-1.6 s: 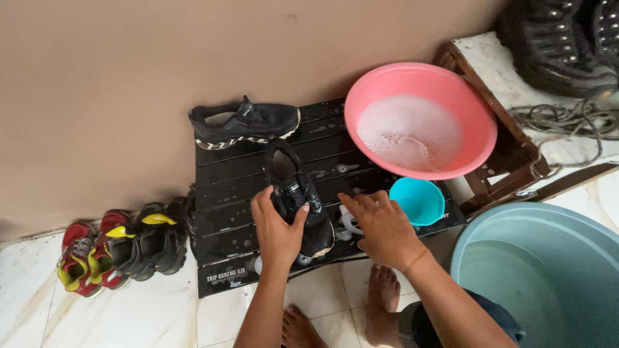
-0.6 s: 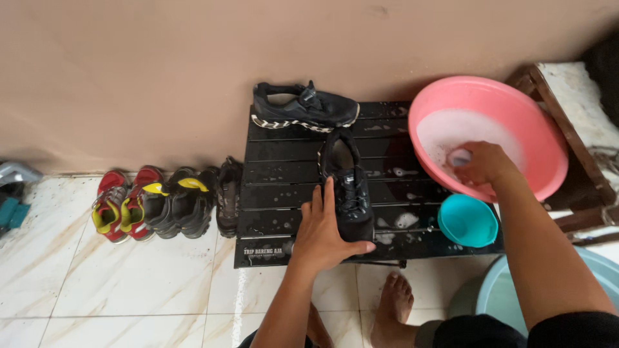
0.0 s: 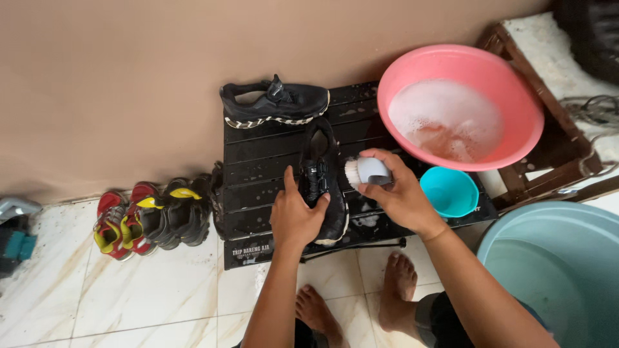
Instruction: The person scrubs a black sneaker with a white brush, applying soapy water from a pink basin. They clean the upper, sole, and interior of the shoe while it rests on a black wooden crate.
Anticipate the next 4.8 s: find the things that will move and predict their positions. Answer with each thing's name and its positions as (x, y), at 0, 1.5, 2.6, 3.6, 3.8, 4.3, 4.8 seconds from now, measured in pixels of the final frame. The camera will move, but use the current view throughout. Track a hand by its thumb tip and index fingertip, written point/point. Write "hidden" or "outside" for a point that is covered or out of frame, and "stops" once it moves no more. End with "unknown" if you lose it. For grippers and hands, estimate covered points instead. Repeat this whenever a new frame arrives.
black sneaker: (322, 181) (328, 182) (330, 183) (335, 182) stops
white scrub brush: (368, 171) (352, 200) (350, 213) (354, 198) (350, 206) stops
left hand: (329, 203)/(288, 172) (329, 191)/(305, 167) (327, 192)/(314, 164) (321, 189)/(316, 164) (323, 189)/(315, 166) (322, 191)/(313, 168) (341, 200)/(318, 171)
right hand: (360, 193)/(366, 159) (349, 222)/(348, 192) (344, 237)/(339, 207) (349, 218)/(351, 189) (346, 226)/(344, 197) (348, 225)/(347, 195) (345, 227)/(342, 204)

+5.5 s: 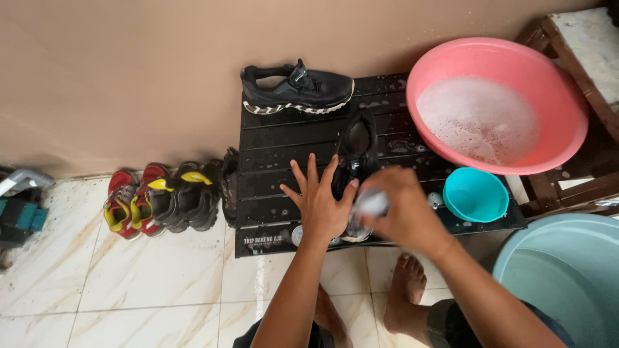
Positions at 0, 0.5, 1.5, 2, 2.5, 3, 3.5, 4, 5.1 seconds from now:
black sneaker: (356, 175) (357, 174) (358, 175) (359, 176) (362, 176) (354, 179) (356, 195) (367, 189) (366, 199)
white scrub brush: (369, 204) (375, 197) (367, 218) (372, 223) (400, 168) (376, 199) (390, 190) (398, 171) (404, 173)
left hand: (356, 187)/(337, 163) (358, 186)/(337, 162) (352, 186)/(337, 165) (355, 185)/(340, 163) (374, 196)/(348, 154) (336, 184)/(330, 165) (337, 193)/(333, 172) (376, 252)/(342, 170) (349, 221)/(343, 164)
right hand: (362, 224)/(362, 197) (369, 219)/(369, 187) (358, 244)/(353, 213) (362, 255)/(362, 224) (401, 166)/(408, 145) (364, 226)/(368, 189) (376, 208)/(380, 180) (382, 185)/(398, 157) (386, 188)/(400, 161)

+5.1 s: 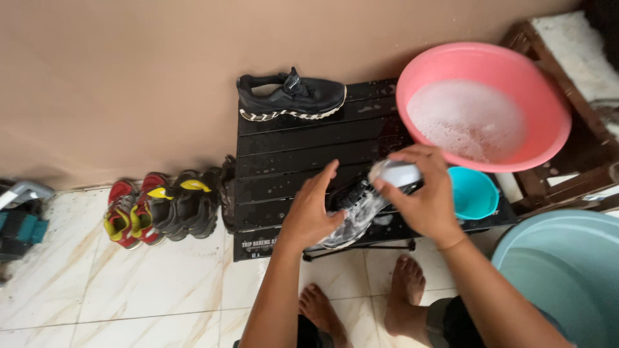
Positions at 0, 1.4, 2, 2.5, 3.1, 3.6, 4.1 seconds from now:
black sneaker: (360, 201) (354, 196) (358, 195) (364, 194) (377, 185) (364, 192) (358, 192)
white scrub brush: (395, 174) (371, 185) (380, 179) (388, 161) (353, 214) (376, 189) (383, 179)
left hand: (344, 223)/(336, 167) (361, 216)/(328, 185) (367, 241)/(336, 181) (365, 245)/(340, 184) (368, 256)/(342, 190) (367, 247)/(339, 184) (360, 242)/(336, 180)
right hand: (378, 189)/(391, 162) (355, 202)/(362, 175) (368, 192)/(378, 172) (370, 174)/(388, 162) (339, 232)/(345, 215) (362, 198)/(380, 185) (367, 191)/(387, 181)

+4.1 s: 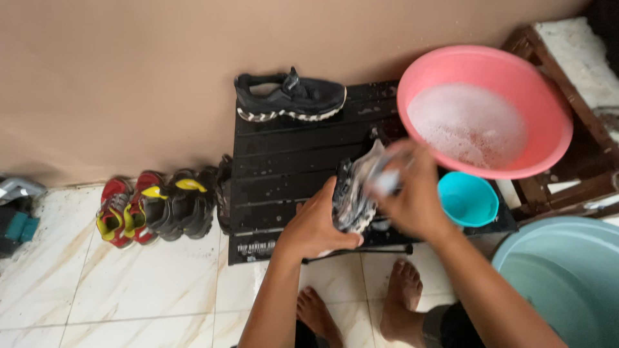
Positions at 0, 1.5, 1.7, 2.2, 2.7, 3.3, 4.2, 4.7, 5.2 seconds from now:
black sneaker: (358, 194) (360, 192) (364, 188) (374, 191) (375, 193) (364, 193) (371, 201) (369, 192) (364, 194)
white scrub brush: (384, 182) (381, 195) (367, 215) (365, 205) (369, 206) (374, 206) (384, 228) (393, 212) (380, 191)
left hand: (358, 246)/(335, 181) (365, 247)/(336, 178) (371, 247)/(337, 177) (376, 248)/(345, 181) (377, 249)/(342, 179) (364, 250)/(334, 176) (359, 252)/(355, 182) (362, 238)/(356, 187) (362, 241)/(358, 207)
right hand: (367, 193)/(387, 184) (366, 214)/(381, 198) (350, 246)/(367, 226) (358, 221)/(361, 203) (363, 225)/(365, 201) (359, 230)/(374, 202) (378, 251)/(370, 184) (391, 232)/(382, 184) (362, 204)/(377, 183)

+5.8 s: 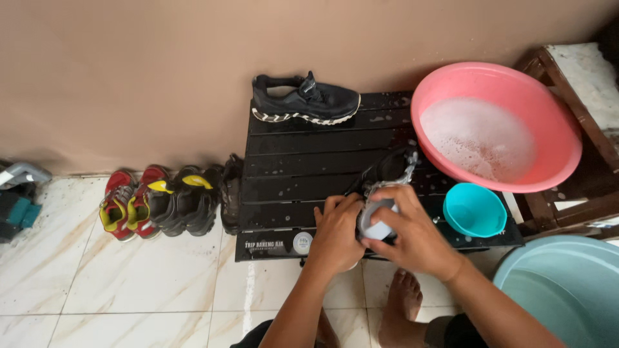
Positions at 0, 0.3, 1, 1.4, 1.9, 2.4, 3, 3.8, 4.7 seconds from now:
black sneaker: (377, 196) (382, 202) (377, 197) (373, 200) (375, 198) (378, 192) (372, 193) (363, 189) (365, 200)
white scrub brush: (377, 220) (383, 225) (368, 227) (396, 191) (396, 193) (467, 146) (397, 168) (395, 178) (385, 208)
left hand: (368, 251)/(366, 217) (372, 263)/(367, 214) (360, 269)/(367, 204) (354, 263)/(364, 202) (358, 259)/(362, 200) (364, 254)/(363, 195) (362, 250)/(360, 192) (349, 248)/(356, 196) (347, 252)/(352, 196)
right hand: (365, 248)/(373, 230) (377, 212)/(393, 190) (358, 239)/(367, 222) (383, 209)/(395, 199) (386, 210)/(399, 199) (449, 156)/(468, 145) (384, 181)/(402, 171) (385, 190)/(402, 172) (370, 226)/(381, 207)

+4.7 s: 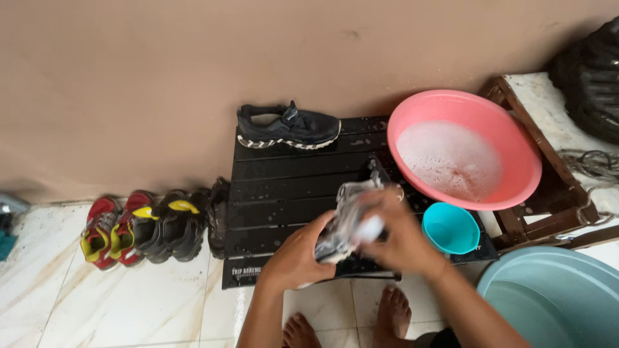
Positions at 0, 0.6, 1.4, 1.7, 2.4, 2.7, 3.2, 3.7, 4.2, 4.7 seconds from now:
white scrub brush: (367, 228) (389, 195) (377, 194) (378, 185) (361, 203) (376, 197) (374, 208) (362, 229) (364, 230) (385, 192)
left hand: (332, 272)/(335, 217) (334, 280)/(338, 220) (353, 262)/(334, 214) (355, 255)/(335, 215) (356, 267)/(331, 212) (349, 261)/(331, 210) (347, 265)/(335, 211) (345, 268)/(333, 216) stops
right hand: (354, 247)/(363, 227) (381, 206)/(389, 196) (365, 204)/(381, 192) (366, 191)/(385, 183) (348, 215)/(359, 198) (363, 206)/(377, 198) (365, 219)/(373, 205) (348, 243)/(359, 230) (349, 239)/(361, 225) (369, 199)/(388, 187)

